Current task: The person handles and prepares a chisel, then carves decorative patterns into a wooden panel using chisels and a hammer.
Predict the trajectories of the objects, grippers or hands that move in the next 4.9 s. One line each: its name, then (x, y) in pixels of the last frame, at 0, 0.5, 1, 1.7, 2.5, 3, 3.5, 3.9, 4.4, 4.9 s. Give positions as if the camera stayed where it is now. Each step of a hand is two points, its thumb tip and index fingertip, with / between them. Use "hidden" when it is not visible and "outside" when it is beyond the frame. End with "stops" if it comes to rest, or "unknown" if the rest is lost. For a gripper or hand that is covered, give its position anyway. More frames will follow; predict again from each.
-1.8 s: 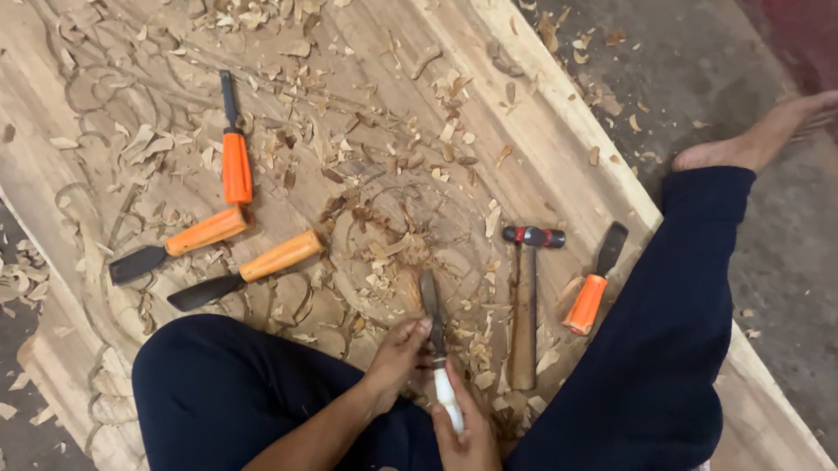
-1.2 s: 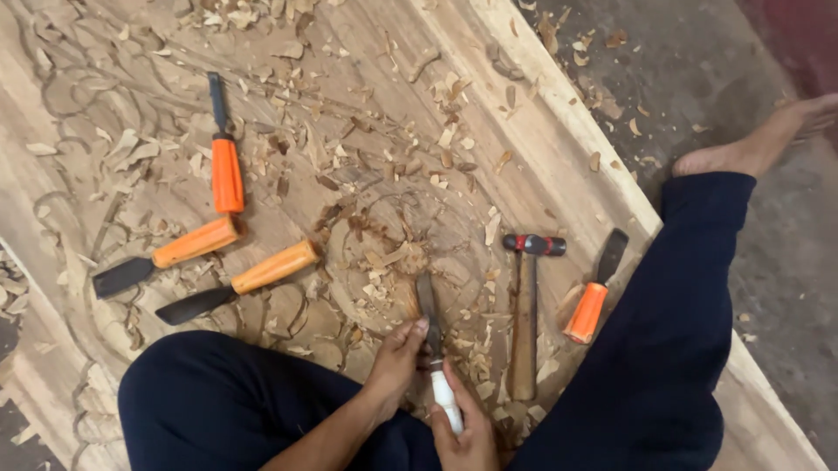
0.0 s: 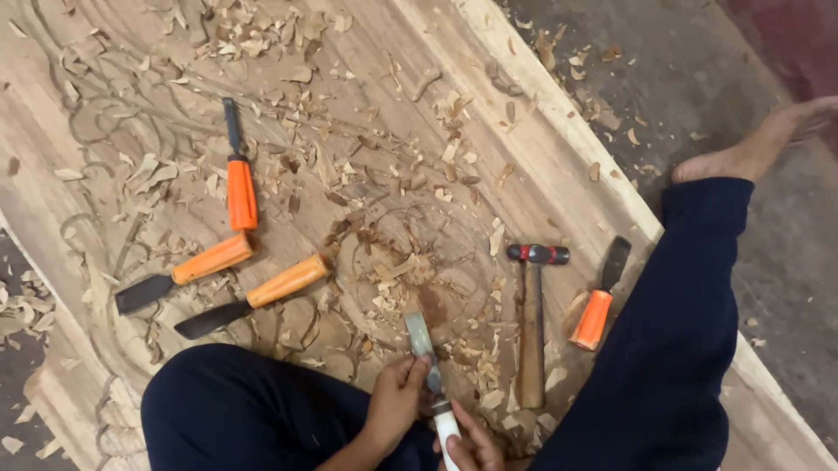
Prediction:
white-handled flat chisel: (439, 400) (442, 399) (484, 373) (495, 371) (454, 382) (439, 395) (440, 399) (437, 398) (434, 400) (441, 407)
left hand: (425, 356)/(434, 369) (428, 355)/(430, 371) (436, 350)/(433, 339) (445, 338)/(446, 294) (414, 333)/(405, 318) (425, 330)/(419, 353) (422, 331)/(415, 358) (418, 328)/(415, 353) (416, 328)/(411, 353) (421, 347)/(415, 359)
right hand: (449, 441)/(454, 404) (456, 440)/(458, 402) (487, 413)/(495, 376) (501, 409)/(506, 373) (467, 421)/(469, 387) (456, 433)/(448, 402) (456, 437)/(447, 406) (453, 437)/(444, 406) (450, 437)/(442, 406) (461, 447)/(450, 414)

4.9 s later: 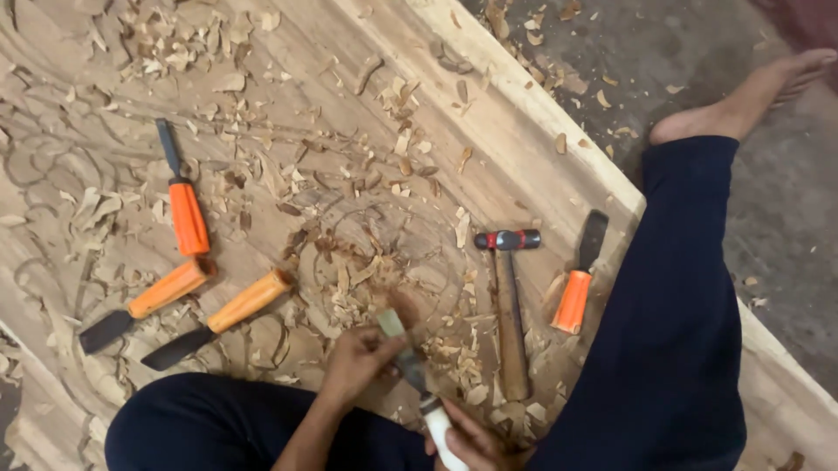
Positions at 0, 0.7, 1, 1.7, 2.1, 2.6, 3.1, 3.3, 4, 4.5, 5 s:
white-handled flat chisel: (427, 398) (428, 385) (414, 370) (430, 371) (492, 344) (492, 342) (459, 377) (462, 379) (440, 345) (463, 397) (461, 388)
left hand: (400, 340)/(395, 353) (397, 324)/(398, 343) (378, 310)/(380, 323) (401, 316)/(400, 332) (385, 303)/(379, 273) (425, 341)/(409, 288) (442, 327)/(444, 339) (445, 327)/(447, 343) (415, 297)/(424, 308) (446, 337)/(449, 348) (445, 330)/(448, 343)
right hand: (450, 436)/(440, 401) (451, 420)/(439, 387) (441, 401)/(430, 366) (459, 399)/(442, 370) (504, 385)/(502, 346) (500, 383)/(502, 343) (479, 414)/(473, 379) (483, 416)/(476, 378) (464, 389)/(459, 354) (481, 432)/(476, 398) (482, 430)/(474, 397)

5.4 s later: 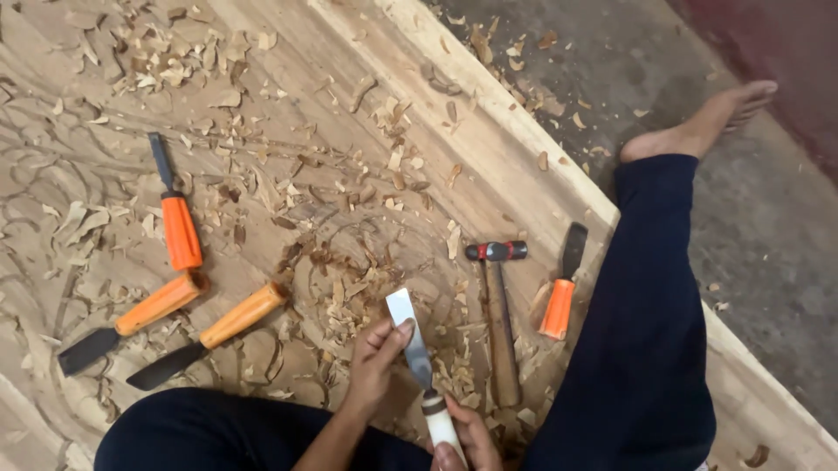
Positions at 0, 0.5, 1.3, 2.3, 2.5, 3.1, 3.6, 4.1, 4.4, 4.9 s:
white-handled flat chisel: (429, 392) (305, 274) (299, 303) stops
wide chisel with worn orange handle: (128, 323) (128, 323) (128, 323) (102, 312) (102, 304) (380, 264) (393, 257) (411, 239) (416, 233) (400, 291)
ball-peen hammer with wooden handle: (499, 315) (499, 315) (499, 315) (499, 315) (493, 314) (576, 316) (579, 330) (778, 284) (584, 248) (532, 271)
left hand: (406, 329)/(417, 335) (324, 275)/(304, 238) (190, 299)/(200, 264) (136, 297)/(114, 270) (122, 293)/(114, 278) (404, 246)/(398, 250) (423, 239)/(413, 246) (440, 230)/(430, 243) (441, 232)/(437, 236) (433, 289)/(416, 266)
right hand: (439, 438)/(448, 398) (567, 294)/(576, 255) (477, 404)/(466, 364) (515, 307)/(539, 274) (476, 323)/(506, 281) (524, 342)/(526, 313) (527, 343)/(530, 337) (555, 244)/(546, 232) (567, 260)/(561, 238) (525, 294)/(524, 258)

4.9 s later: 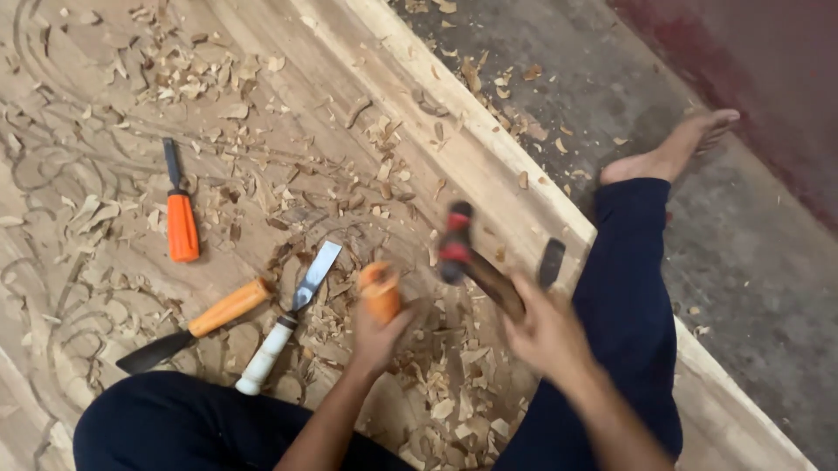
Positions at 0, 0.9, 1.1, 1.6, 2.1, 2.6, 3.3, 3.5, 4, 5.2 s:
wide chisel with worn orange handle: (382, 304) (453, 247) (452, 252) (439, 260) (365, 244) (360, 246) (371, 241) (374, 239) (346, 240) (417, 210)
ball-peen hammer with wooden handle: (491, 280) (738, 330) (542, 242) (517, 263) (566, 303) (591, 288) (380, 218) (379, 191) (511, 282) (499, 135)
left hand: (417, 305)/(402, 283) (475, 257)/(464, 262) (470, 261)/(462, 262) (461, 276)/(455, 272) (384, 231)/(381, 238) (375, 228)/(373, 232) (387, 229)/(369, 225) (402, 229)/(378, 219) (374, 229)/(366, 242) (439, 211)/(434, 221)
right hand: (502, 311)/(502, 276) (679, 297)/(693, 309) (568, 276)/(568, 271) (529, 292)/(534, 274) (532, 319)/(542, 315) (546, 309)/(555, 306) (447, 217)/(424, 204) (416, 218)/(401, 201) (496, 307)/(498, 291) (511, 196)/(507, 174)

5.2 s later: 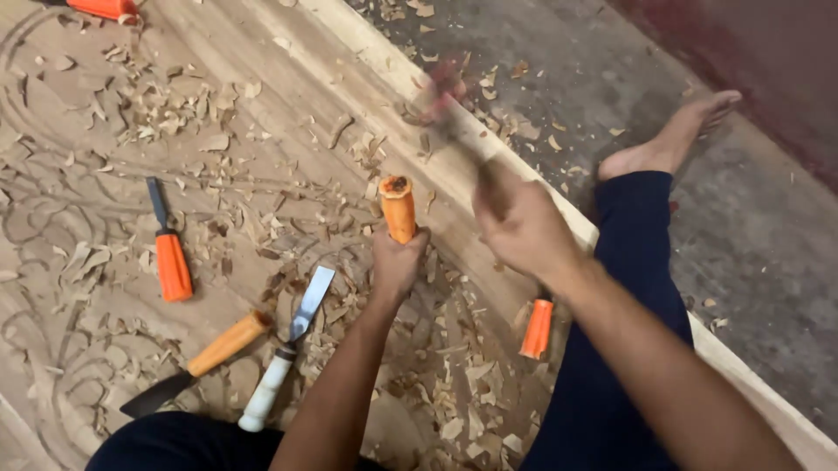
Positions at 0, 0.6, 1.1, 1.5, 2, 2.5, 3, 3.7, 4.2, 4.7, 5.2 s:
wide chisel with worn orange handle: (401, 233) (311, 272) (313, 240) (316, 240) (322, 234) (298, 228) (306, 223) (324, 209) (342, 211) (382, 273) (266, 326)
ball-peen hammer with wooden handle: (474, 157) (525, 285) (512, 288) (527, 281) (317, 194) (359, 231) (548, 325) (570, 285) (332, 133) (445, 230) (469, 294)
left hand: (425, 231)/(420, 241) (331, 258)/(324, 253) (333, 227)/(314, 224) (339, 229)/(319, 225) (349, 227)/(340, 219) (343, 233)/(333, 220) (340, 219)/(326, 213) (345, 199)/(334, 196) (370, 206)/(359, 204) (403, 270)/(386, 244) (310, 317)/(293, 287)
right hand: (494, 215)/(487, 193) (503, 319)/(511, 313) (495, 324)/(504, 318) (508, 312)/(514, 306) (384, 192)/(356, 182) (440, 258)/(412, 217) (522, 357)/(532, 352) (528, 310)/(541, 300) (410, 179)/(397, 160) (458, 258)/(469, 240) (467, 315)/(488, 279)

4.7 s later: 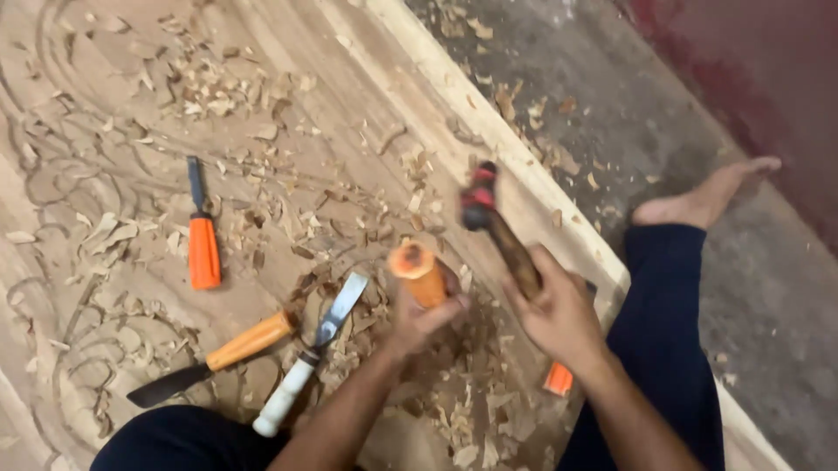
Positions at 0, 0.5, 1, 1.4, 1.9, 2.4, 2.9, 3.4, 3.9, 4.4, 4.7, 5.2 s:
wide chisel with worn orange handle: (427, 285) (304, 327) (258, 318) (297, 342) (301, 344) (323, 335) (320, 328) (339, 328) (311, 319) (370, 336) (381, 343) (396, 362)
ball-peen hammer with wooden handle: (511, 251) (513, 315) (506, 323) (506, 323) (508, 319) (511, 338) (664, 449) (414, 322) (472, 387) (494, 397) (528, 414) (507, 383)
left hand: (450, 285)/(433, 257) (347, 322)/(333, 290) (286, 316)/(281, 293) (343, 336)/(322, 342) (317, 318)/(308, 316) (342, 311)/(334, 315) (345, 304)/(335, 307) (363, 313)/(355, 313) (329, 311)/(332, 301) (391, 350)/(386, 312) (404, 358)/(396, 326) (403, 381)/(398, 351)
right hand: (507, 279)/(519, 262) (499, 336)/(525, 302) (432, 350)/(419, 323) (452, 354)/(460, 311) (495, 340)/(520, 296) (492, 349)/(504, 331) (558, 339)/(571, 350) (405, 321)/(406, 310) (461, 405)/(470, 388) (478, 413)/(487, 405) (507, 413)/(519, 403) (492, 379)/(502, 366)

